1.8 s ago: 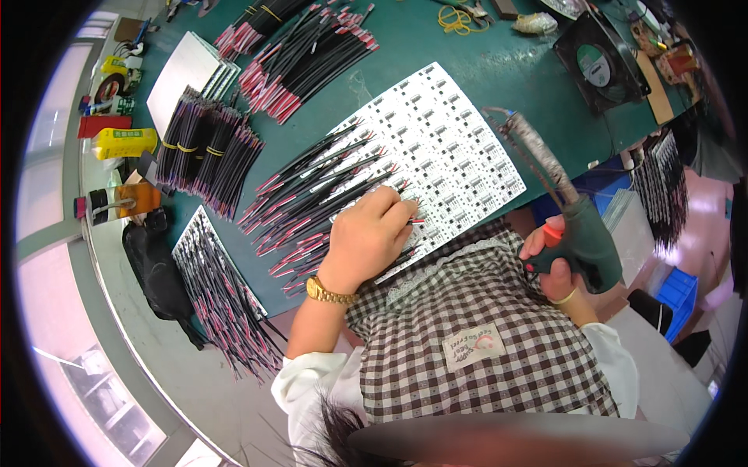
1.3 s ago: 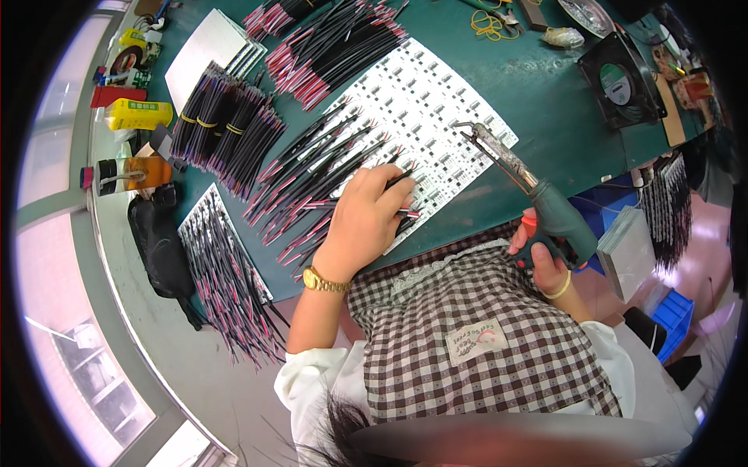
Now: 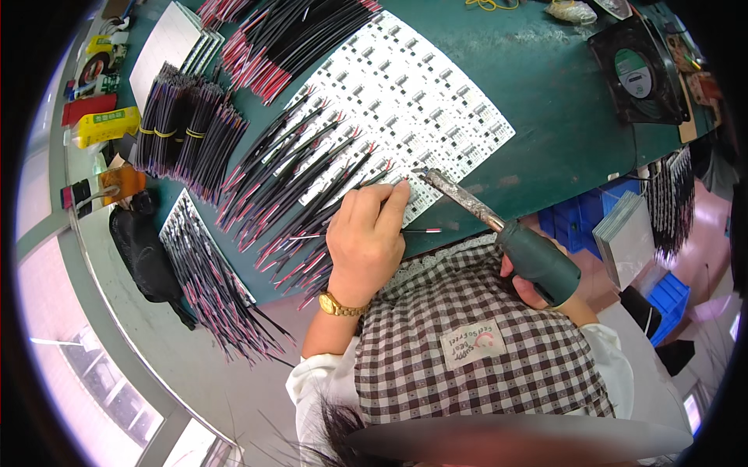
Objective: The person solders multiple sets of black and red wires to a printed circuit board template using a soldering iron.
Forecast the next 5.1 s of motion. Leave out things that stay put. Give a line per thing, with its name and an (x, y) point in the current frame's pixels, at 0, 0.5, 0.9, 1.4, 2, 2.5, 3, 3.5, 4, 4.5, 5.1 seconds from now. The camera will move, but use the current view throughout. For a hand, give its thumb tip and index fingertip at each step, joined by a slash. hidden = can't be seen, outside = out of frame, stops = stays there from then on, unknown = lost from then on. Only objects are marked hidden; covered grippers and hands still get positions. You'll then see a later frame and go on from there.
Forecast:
green soldering gun: (524, 245) (521, 247) (543, 246) (529, 250) (550, 247) (537, 254) stops
black wire with red tips: (366, 233) (368, 237) (368, 237) (365, 232) (368, 233) (371, 228) (370, 227) (369, 253) (375, 240) (367, 245) (363, 251)
left hand: (387, 210)/(402, 187) (389, 212)/(405, 186) (388, 212)/(406, 188) (393, 207)/(408, 190) (405, 204)/(413, 191) (409, 207)/(418, 194) (407, 210)/(418, 194) (424, 247)/(418, 214) (414, 226)/(413, 213) (399, 228)/(421, 203) (419, 219)/(420, 218)
right hand: (508, 269)/(503, 247) (507, 281)/(500, 257) (518, 279)/(514, 257) (515, 290)/(511, 263) (528, 292)/(521, 244) (521, 295)/(517, 269) (519, 293)/(519, 271) (520, 284)/(516, 265) (531, 264)/(512, 263) (518, 287)/(514, 258) (520, 290)/(518, 267)

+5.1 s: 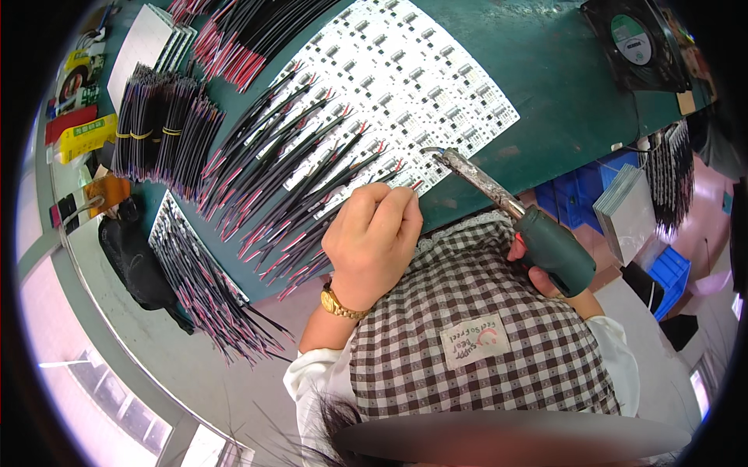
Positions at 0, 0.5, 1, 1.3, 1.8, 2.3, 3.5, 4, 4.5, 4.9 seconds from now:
green soldering gun: (541, 232) (545, 251) (544, 249) (564, 243) (550, 249) (547, 246) (549, 251) (590, 219) (590, 92) (480, 103)
white circuit board panel: (387, 103) (387, 103) (387, 103) (387, 103) (387, 103) (387, 103) (387, 103) (375, 114) (397, 168) (326, 211)
bunch of black wires with purple tips: (200, 155) (200, 155) (200, 155) (200, 155) (200, 155) (200, 155) (200, 155) (200, 155) (200, 155) (191, 137)
left hand: (406, 199)/(407, 197) (402, 196)/(403, 195) (402, 195)/(404, 195) (400, 197)/(401, 196) (401, 196)/(400, 197) (401, 197)/(399, 196) (399, 198)/(399, 198) (410, 193)/(410, 193) (444, 239)/(423, 157) (226, 113)/(210, 108)
right hand: (521, 270)/(517, 245) (531, 280)/(525, 256) (525, 281)/(525, 255) (544, 283)/(529, 248) (530, 297)/(529, 253) (534, 285)/(526, 255) (532, 296)/(530, 253) (576, 249)/(569, 219) (598, 145)/(551, 102) (468, 135)/(447, 108)

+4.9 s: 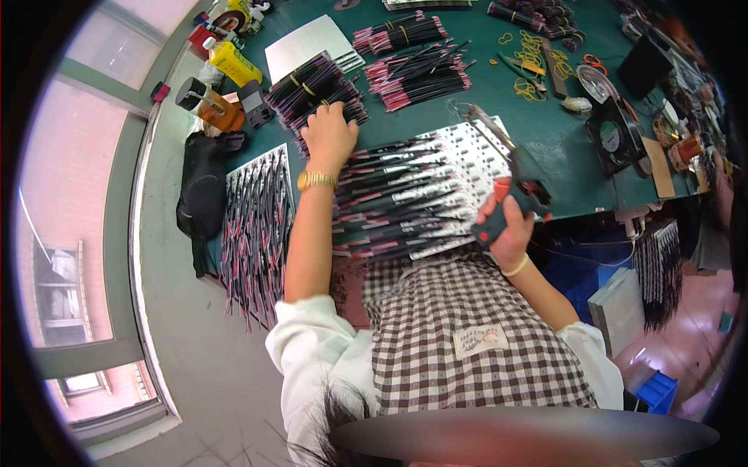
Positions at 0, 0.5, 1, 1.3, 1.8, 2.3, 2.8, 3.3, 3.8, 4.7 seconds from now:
green soldering gun: (522, 181) (495, 173) (516, 188) (514, 189) (541, 199) (539, 199) (564, 184) (540, 200) (516, 223) (509, 218)
bunch of black wires with purple tips: (331, 121) (309, 103) (286, 88) (341, 111) (327, 61) (403, 83) (409, 128) (410, 167) (400, 169) (408, 169)
left hand: (358, 124)/(349, 114) (313, 98)/(310, 97) (286, 70)/(288, 65) (358, 101)/(353, 97) (323, 40)/(327, 40) (438, 85)/(416, 71) (433, 141)/(444, 127) (427, 177)/(442, 162) (417, 174)/(431, 158) (425, 166)/(434, 155)
right hand: (510, 198)/(502, 180) (475, 198)/(468, 177) (500, 218)/(491, 193) (498, 224)/(491, 198) (521, 228)/(514, 202) (525, 223)/(516, 200) (553, 212)/(540, 194) (527, 232)/(520, 209) (496, 258)/(495, 246) (495, 247)/(494, 238)

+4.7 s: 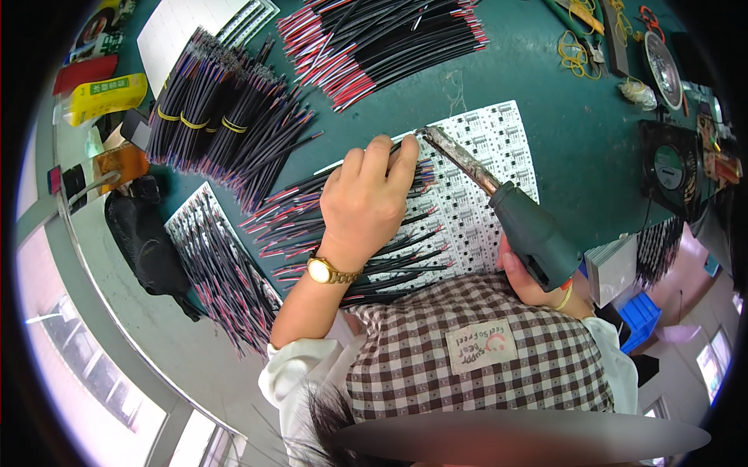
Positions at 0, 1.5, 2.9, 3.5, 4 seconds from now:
green soldering gun: (519, 215) (549, 205) (509, 215) (536, 205) (542, 213)
bunch of black wires with purple tips: (372, 187) (371, 188) (361, 181) (355, 179) (349, 190)
left hand: (395, 159)/(406, 141) (391, 167)/(409, 142) (384, 158)/(411, 143) (380, 157)/(407, 140) (393, 179)/(397, 153)
right hand: (503, 255)/(500, 244) (521, 257)/(517, 219) (498, 273)/(496, 257) (529, 263)/(513, 226) (527, 271)/(512, 229)

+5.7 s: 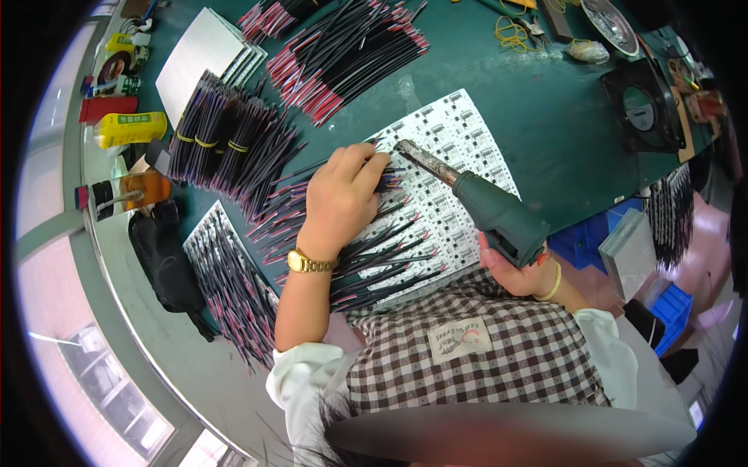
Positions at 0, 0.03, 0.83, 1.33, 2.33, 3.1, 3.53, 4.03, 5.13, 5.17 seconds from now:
green soldering gun: (483, 201) (482, 201) (492, 198) (495, 177) (488, 203) (524, 198) (520, 201) (514, 220) (506, 234) (506, 234)
bunch of black wires with purple tips: (341, 190) (341, 191) (345, 189) (338, 199) (353, 188) (356, 190) (357, 193) (365, 199) (370, 207) (370, 208)
left hand: (363, 181)/(384, 159) (365, 180)/(385, 159) (365, 179)/(384, 157) (362, 178)/(381, 164) (370, 176)/(397, 159) (377, 176)/(399, 158) (388, 184)/(394, 166) (398, 194)/(410, 173) (401, 200)/(412, 181) (401, 200)/(412, 181)
right hand: (479, 262)/(478, 243) (479, 262)/(478, 243) (481, 259)/(476, 237) (487, 232)/(482, 204) (495, 254)/(487, 235) (528, 249)/(501, 216) (525, 253)/(500, 218) (511, 269)/(502, 242) (502, 284)/(503, 264) (502, 285)/(502, 262)

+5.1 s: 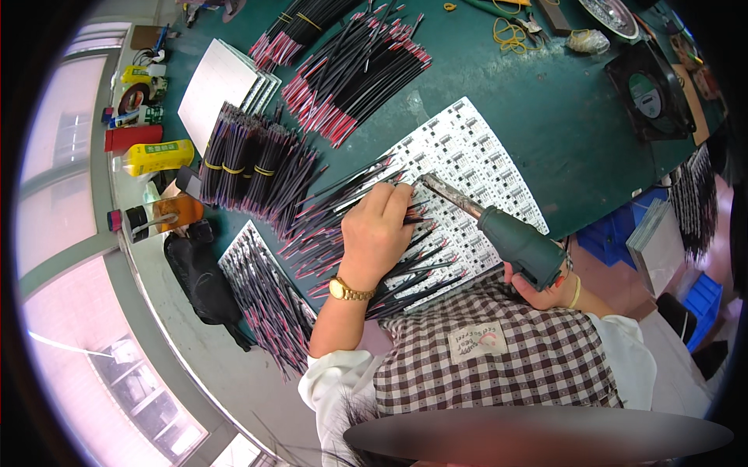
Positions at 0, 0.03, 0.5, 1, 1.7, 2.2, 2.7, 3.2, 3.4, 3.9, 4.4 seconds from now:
green soldering gun: (506, 233) (506, 234) (506, 232) (505, 228) (504, 231) (505, 227) (558, 231) (534, 235) (527, 240) (517, 242) (535, 244)
bunch of black wires with purple tips: (372, 219) (372, 220) (372, 214) (370, 214) (366, 214) (367, 212) (357, 226) (385, 219) stops
left hand: (401, 210)/(409, 191) (401, 210)/(409, 191) (398, 206)/(408, 190) (398, 203)/(407, 190) (391, 208)/(412, 188) (394, 206)/(412, 188) (378, 211)/(376, 191) (417, 202)/(410, 201) (420, 203)/(408, 202) (420, 201)/(407, 200) (421, 201)/(412, 197)
right hand: (507, 284)/(505, 264) (507, 284)/(504, 262) (508, 285)/(502, 254) (507, 280)/(502, 256) (512, 281)/(504, 257) (509, 280)/(510, 268) (545, 276)/(530, 229) (529, 282)/(517, 246) (520, 283)/(514, 270) (515, 284)/(513, 275) (530, 291)/(515, 251)

